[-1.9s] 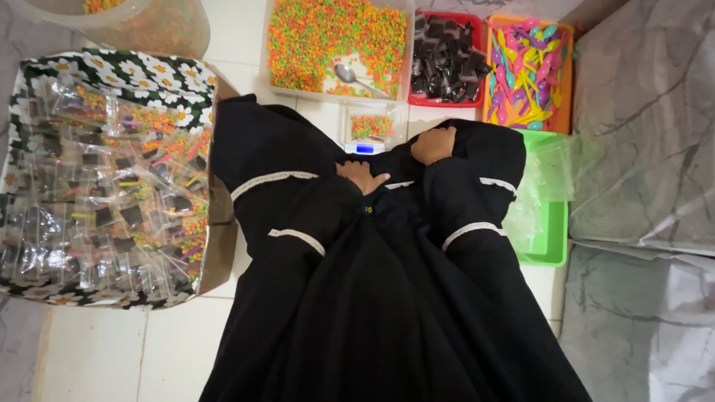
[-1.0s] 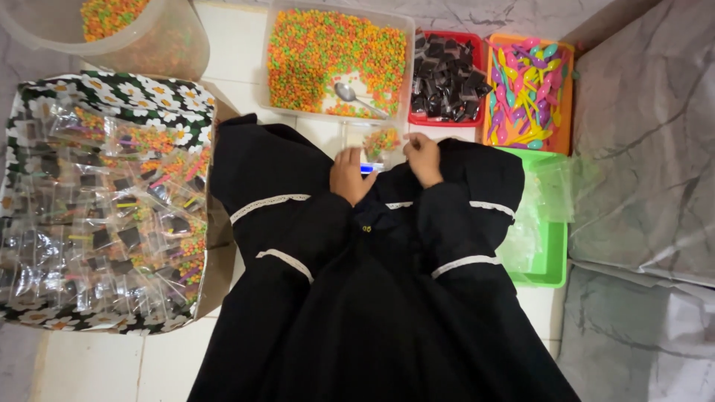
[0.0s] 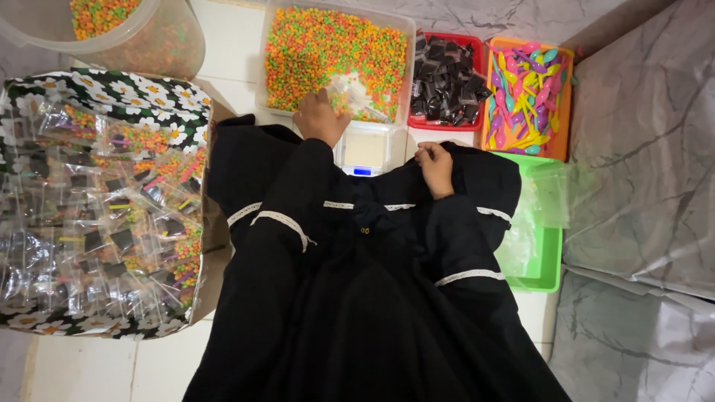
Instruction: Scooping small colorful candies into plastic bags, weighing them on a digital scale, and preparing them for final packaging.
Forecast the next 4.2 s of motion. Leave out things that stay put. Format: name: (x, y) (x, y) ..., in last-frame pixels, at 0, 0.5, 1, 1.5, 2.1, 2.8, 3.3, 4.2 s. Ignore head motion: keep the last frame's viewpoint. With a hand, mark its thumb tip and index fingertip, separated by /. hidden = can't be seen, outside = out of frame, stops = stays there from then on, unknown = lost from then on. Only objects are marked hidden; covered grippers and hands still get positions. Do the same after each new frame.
clear plastic bag of colorful candies: (341, 99) (338, 102) (337, 107) (346, 105) (379, 131) (376, 149) (366, 143) (366, 143)
left hand: (345, 118)/(324, 95) (340, 116)/(318, 100) (342, 122)/(321, 110) (348, 123)/(328, 94) (380, 155)/(370, 115) (309, 128)/(294, 97) (274, 126)/(256, 124) (265, 128)/(257, 131)
right hand: (422, 149)/(419, 145) (420, 152)/(417, 147) (418, 153)/(416, 149) (418, 152)/(416, 148) (380, 140)/(392, 125) (401, 147)/(401, 146) (404, 143)/(415, 135) (419, 161)/(424, 165)

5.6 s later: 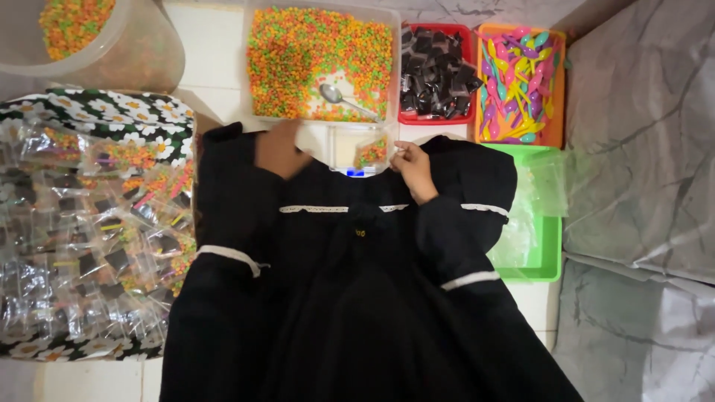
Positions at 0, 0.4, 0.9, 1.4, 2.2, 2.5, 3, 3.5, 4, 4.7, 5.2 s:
clear plastic bag of colorful candies: (373, 152) (387, 150) (336, 124) (340, 118) (371, 128) (379, 134) (366, 133) (367, 133) (368, 134) (367, 135) (370, 130)
small black sachet: hidden hidden hidden hidden (428, 105) (425, 110) (411, 110) (407, 118) (396, 115) (368, 140) (369, 143)
left hand: (309, 152)/(298, 124) (389, 172)/(385, 121) (353, 139)/(329, 99) (358, 133)/(335, 94) (393, 151)/(367, 95) (405, 163)/(378, 98) (389, 162)/(359, 101) (388, 159)/(364, 104) (385, 157)/(365, 107) (386, 157)/(366, 106) (384, 153)/(370, 103)
right hand: (393, 159)/(396, 145) (403, 165)/(404, 146) (416, 131)/(421, 123) (404, 128)/(416, 118) (438, 102)/(435, 100) (431, 105)/(429, 102) (414, 111)/(412, 104) (422, 97)/(423, 111) (411, 104)/(410, 110) (379, 127)/(372, 130) (372, 140)/(376, 130)

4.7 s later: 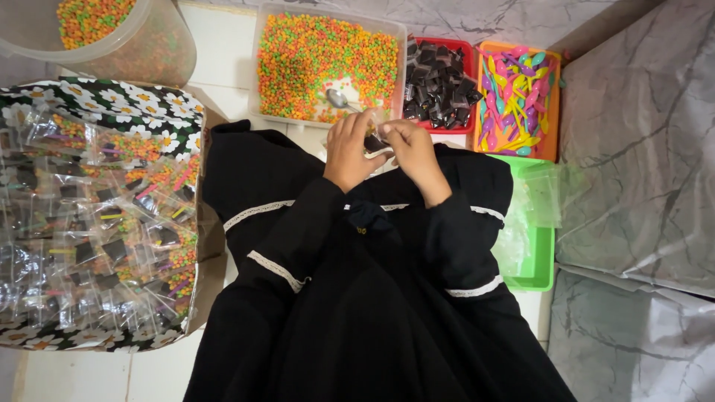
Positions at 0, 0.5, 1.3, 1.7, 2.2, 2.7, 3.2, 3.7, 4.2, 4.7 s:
clear plastic bag of colorful candies: (374, 137) (379, 132) (377, 154) (379, 160) (382, 161) (381, 161) (307, 129) (126, 165) (120, 162) (120, 163)
small black sachet: (375, 142) (377, 144) (383, 157) (385, 160) (387, 160) (386, 159) (317, 127) (120, 154) (113, 155) (107, 156)
left hand: (392, 159)/(375, 109) (390, 155)/(380, 105) (380, 140)/(379, 139) (387, 142)/(386, 134) (391, 143)/(391, 138) (389, 140)/(390, 136) (306, 114)/(302, 109) (105, 176)/(99, 168) (88, 154)/(93, 165) (85, 170)/(78, 171)
right hand: (387, 129)/(380, 133) (381, 141)/(384, 132) (391, 146)/(395, 138) (392, 148)/(393, 140) (392, 148)/(393, 143) (393, 148)/(393, 140) (441, 154)/(440, 152) (428, 159)/(431, 157) (425, 160)/(428, 156) (423, 161)/(425, 157)

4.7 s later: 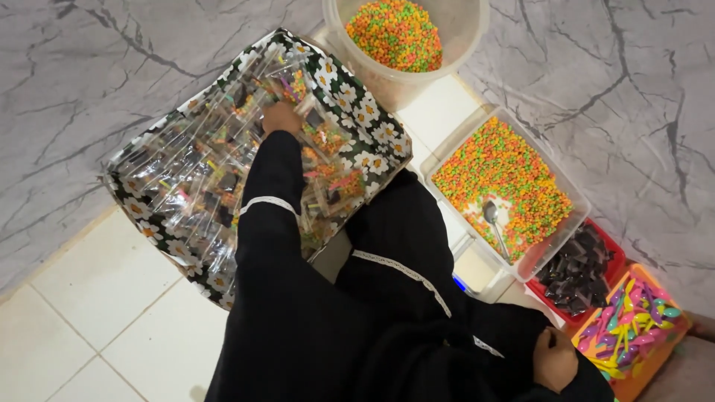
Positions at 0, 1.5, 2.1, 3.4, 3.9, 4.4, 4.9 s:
clear plastic bag of colorful candies: (317, 130) (285, 106) (283, 110) hidden hidden hidden hidden
left hand: (295, 117)/(288, 113) (323, 150)/(299, 115) (346, 187)/(340, 174) (441, 191)/(446, 201) (416, 215)/(391, 203) (425, 221)/(405, 203) (424, 218)/(404, 199)
right hand: (548, 332)/(550, 329) (542, 330)/(545, 327) (539, 329)/(542, 325) (587, 391)/(590, 393) outside outside outside

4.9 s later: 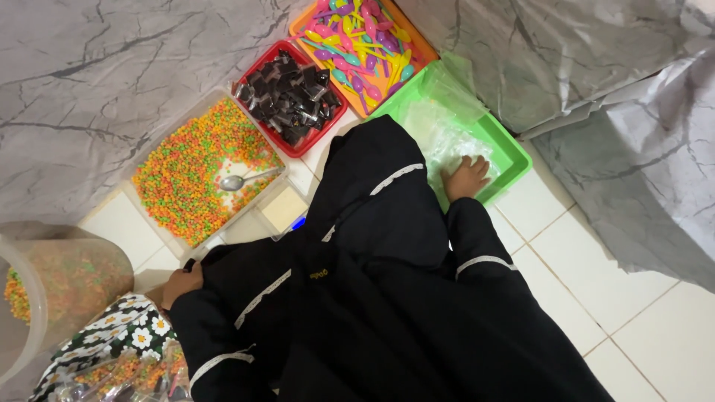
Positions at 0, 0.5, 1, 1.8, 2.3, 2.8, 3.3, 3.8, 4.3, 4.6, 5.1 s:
clear plastic zip bag: hidden hidden hidden hidden (460, 163) (450, 148) (388, 135) (338, 140) (303, 107) (297, 117) (297, 124)
left hand: (199, 263)/(186, 275) (199, 266)/(187, 278) (198, 266)/(186, 279) (200, 270)/(187, 282) (199, 271)/(189, 284) (210, 262)/(197, 272) (325, 190)/(306, 169) (313, 157)/(312, 153) (343, 144)/(337, 149) (350, 150)/(342, 150) (341, 157)/(323, 153)
right hand: (441, 169)/(462, 160) (423, 156)/(434, 165) (420, 153)/(432, 163) (422, 152)/(434, 159) (441, 151)/(451, 153) (437, 151)/(447, 152) (415, 119)/(416, 114) (371, 113)/(387, 87) (326, 141)/(322, 113) (334, 136)/(322, 118) (351, 140)/(341, 137)

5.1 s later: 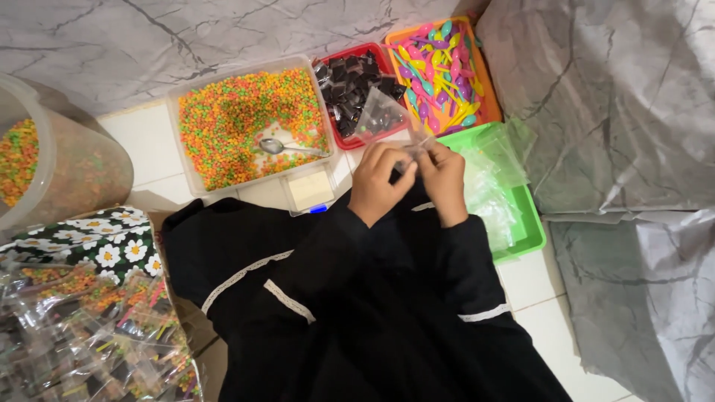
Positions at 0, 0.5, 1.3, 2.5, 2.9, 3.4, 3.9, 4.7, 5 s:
clear plastic zip bag: (387, 124) (394, 157) (370, 144) (353, 146) (340, 162) (331, 169) (318, 169) (218, 174) (185, 184)
purple plastic spoon: hidden hidden (433, 118) (409, 124) (365, 152) (329, 162) (314, 173) (220, 181) (192, 193)
left hand: (418, 168)/(407, 159) (397, 183)/(395, 132) (393, 161)/(373, 121) (376, 167)/(348, 124) (362, 184)/(334, 135) (353, 188)/(323, 136) (315, 190)/(284, 151) (244, 175)/(194, 158) (211, 176)/(151, 175)
right hand: (421, 157)/(414, 151) (410, 159)/(415, 149) (433, 122)/(433, 124) (429, 134)/(423, 125) (386, 152)/(374, 150) (346, 164)/(343, 147) (344, 165)/(343, 167) (325, 155)/(323, 152) (316, 161)/(315, 151)

